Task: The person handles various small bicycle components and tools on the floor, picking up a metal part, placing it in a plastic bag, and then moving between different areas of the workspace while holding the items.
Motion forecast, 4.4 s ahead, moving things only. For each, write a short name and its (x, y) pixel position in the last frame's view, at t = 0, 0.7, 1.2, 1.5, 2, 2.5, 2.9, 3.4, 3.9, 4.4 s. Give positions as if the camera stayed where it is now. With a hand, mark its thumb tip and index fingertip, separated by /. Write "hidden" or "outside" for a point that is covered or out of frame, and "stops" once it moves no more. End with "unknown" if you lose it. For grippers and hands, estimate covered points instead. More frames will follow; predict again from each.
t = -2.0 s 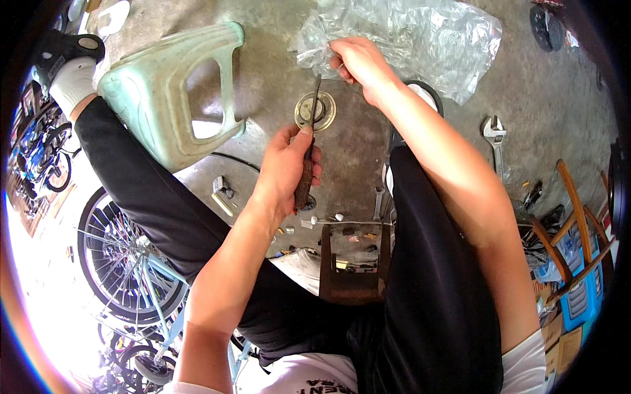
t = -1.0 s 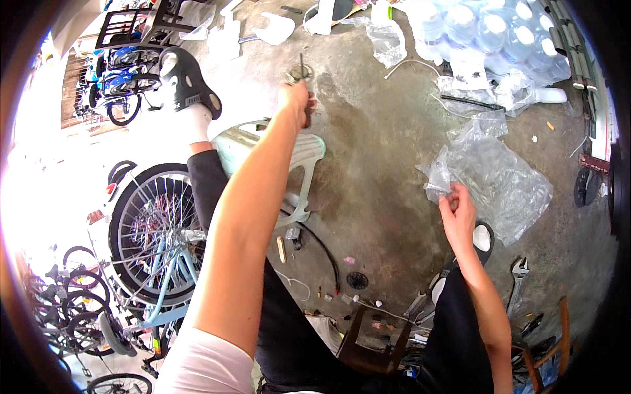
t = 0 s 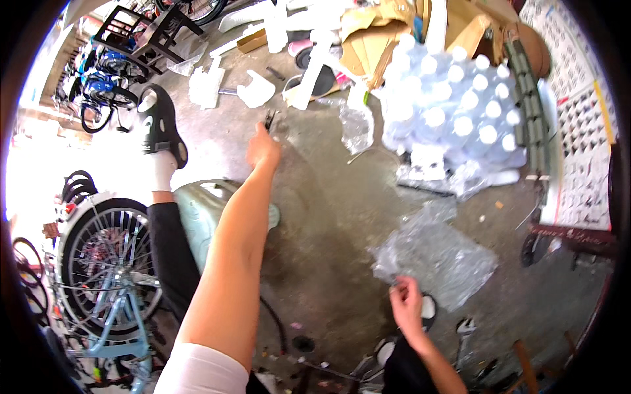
screwdriver with round magnet attached: (269, 123) (268, 126) (319, 257) (339, 299) (348, 287) (348, 283) (348, 285) (355, 281) (357, 287) (343, 300)
small clear plastic bag of hardware: (387, 266) (387, 269) (386, 264) (380, 258) (381, 251) (380, 249) stops
left hand: (273, 140)/(262, 129) (269, 141)/(261, 129) (315, 276)/(307, 254) (333, 318)/(330, 298) (342, 305)/(338, 285) (343, 296)/(342, 278) (338, 300)/(339, 282) (347, 296)/(346, 278) (357, 289)/(354, 278) (342, 307)/(337, 292)
right hand: (393, 290)/(399, 279) (396, 291)/(401, 281) (396, 279)/(410, 267) (388, 264)/(395, 262) (389, 254)/(384, 255) (390, 252)/(382, 257) (396, 250)/(386, 253) (395, 251)/(385, 254) (388, 259)/(376, 253) (379, 265)/(379, 250)

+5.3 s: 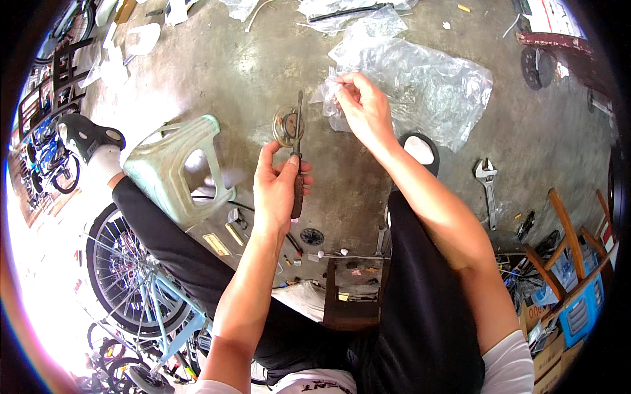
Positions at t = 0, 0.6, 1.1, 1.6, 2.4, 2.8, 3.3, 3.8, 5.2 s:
screwdriver with round magnet attached: (295, 146) (297, 134) (294, 116) (300, 60) (297, 143) (291, 148) (291, 143) (294, 113) (338, 81)
small clear plastic bag of hardware: (330, 94) (330, 98) (325, 98) (326, 96) (320, 94) (317, 95) (319, 99) (344, 91) (342, 88)
crumpled clear plastic wrapping: (370, 7) (370, 7) (370, 7) (370, 7) (370, 7) (370, 7) (370, 7) (370, 7) outside
left hand: (295, 160)/(286, 146) (300, 146)/(291, 133) (296, 134)/(285, 120) (294, 80)/(290, 61) (292, 169)/(281, 142) (290, 176)/(278, 150) (285, 165)/(278, 143) (290, 141)/(282, 118) (326, 113)/(319, 85)
right hand: (335, 94)/(336, 87) (330, 117)/(342, 115) (342, 115)/(349, 123) (356, 125)/(361, 127) (335, 112)/(351, 101) (332, 108)/(342, 107) (336, 109)/(341, 110) (361, 105)/(365, 108) outside

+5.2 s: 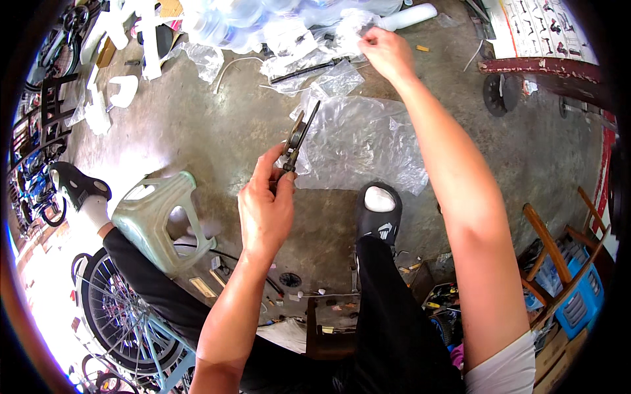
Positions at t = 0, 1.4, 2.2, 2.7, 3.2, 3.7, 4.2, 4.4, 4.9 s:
screwdriver with round magnet attached: (295, 146) (317, 55) (288, 115) (267, 216) (271, 207) (276, 204) (279, 206) stops
small clear plastic bag of hardware: (301, 161) (301, 161) (301, 161) (301, 161) (301, 161) (301, 161) (284, 159) (283, 159) (279, 155)
crumpled clear plastic wrapping: (347, 35) (360, 42) (353, 52) (353, 54) (356, 56) (348, 66) stops
left hand: (285, 178)/(278, 151) (308, 77)/(306, 57) (279, 152)/(274, 118) (264, 251)/(252, 218) (268, 237)/(260, 205) (271, 232)/(265, 203) (275, 233)/(269, 206) stops
right hand: (358, 44)/(365, 42) (381, 56)/(375, 60) (376, 61)/(371, 65) (377, 62)/(374, 66) (379, 61)/(375, 64) (330, 157)/(316, 155) (313, 157)/(299, 150) (316, 157)/(300, 149) (307, 163)/(290, 159)

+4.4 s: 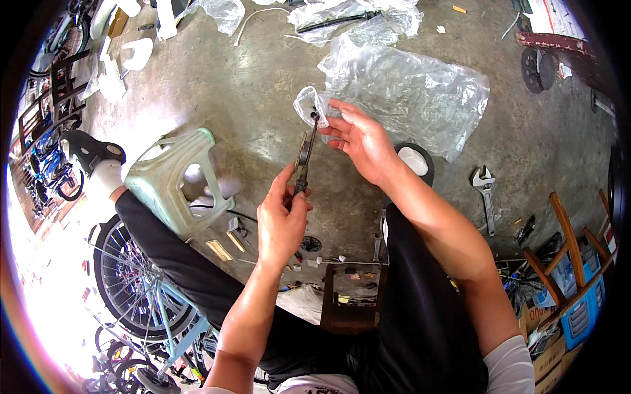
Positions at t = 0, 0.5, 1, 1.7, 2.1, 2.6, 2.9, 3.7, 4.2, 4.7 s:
screwdriver with round magnet attached: (304, 165) (303, 164) (288, 172) (343, 82) (344, 85) (308, 62) (325, 38) (332, 14) (363, 16) (364, 25)
crumpled clear plastic wrapping: (383, 18) (383, 18) (383, 18) (387, 8) outside outside outside outside outside (386, 4)
left hand: (297, 197)/(291, 166) (299, 194)/(292, 163) (288, 204)/(271, 173) (332, 125)/(326, 83) (332, 122)/(327, 84) (309, 99)/(293, 66) (311, 71)/(306, 37) (323, 50)/(318, 16) (348, 34)/(349, 18) (347, 42)/(349, 18)
right hand: (346, 111)/(329, 103) (337, 116)/(317, 112) (340, 131)/(319, 126) (413, 24)/(420, 23) outside (344, 25)/(349, 18) (344, 74)/(349, 62) (343, 47)/(349, 32) (386, 77)/(388, 68) (398, 20)/(396, 33)

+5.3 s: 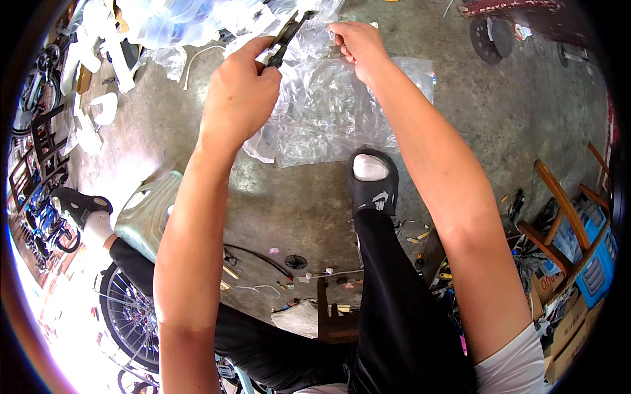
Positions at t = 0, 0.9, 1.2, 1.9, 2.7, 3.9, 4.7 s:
screwdriver with round magnet attached: (281, 44) (239, 89) (224, 160) (232, 210) (245, 184) (281, 52) (310, 28)
small clear plastic bag of hardware: (261, 144) (261, 144) (261, 144) (256, 141) (260, 139) (289, 155) (265, 143)
crumpled clear plastic wrapping: (308, 28) (302, 34) (302, 41) (302, 41) (302, 41) (303, 14) (309, 14)
small dark metal nut: (309, 15) (271, 30) (244, 96) (240, 155) hidden hidden hidden
left hand: (267, 72)/(268, 44) (229, 131)/(227, 89) (223, 203)/(210, 164) (233, 244)/(220, 213) (245, 218)/(233, 189) (274, 86)/(273, 63) (309, 62)/(304, 42)
right hand: (330, 28)/(332, 34) (335, 25)/(338, 14) (352, 60)/(352, 44) (268, 148)/(275, 143) (276, 139)/(283, 138) (299, 161)/(301, 156) (299, 167)/(301, 162)

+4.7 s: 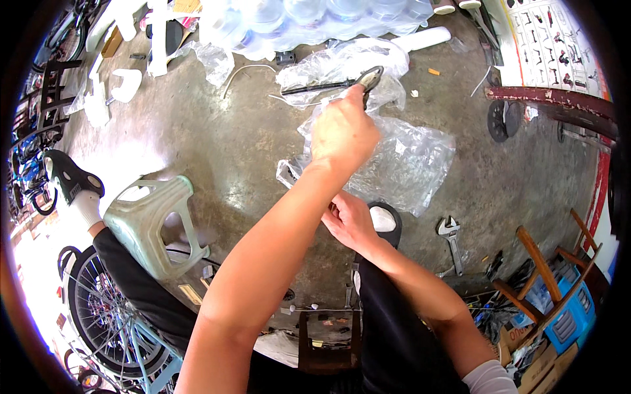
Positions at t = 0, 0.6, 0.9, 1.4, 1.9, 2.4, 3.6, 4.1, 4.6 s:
screwdriver with round magnet attached: (368, 83) (310, 91) (284, 132) (301, 128) (272, 130) (267, 124) (248, 148) (265, 145) (265, 145)
left hand: (359, 114)/(356, 92) (303, 125)/(300, 96) (277, 159)/(274, 131) (295, 158)/(290, 129) (268, 157)/(262, 134) (261, 153)/(255, 129) (241, 171)/(223, 144) (264, 103)/(262, 87) (237, 91)/(233, 78)
right hand: (320, 207)/(322, 202) (319, 213)/(322, 208) (325, 231)/(327, 225) (318, 232)/(323, 226) (326, 227)/(331, 222) (333, 225)/(334, 220) stops

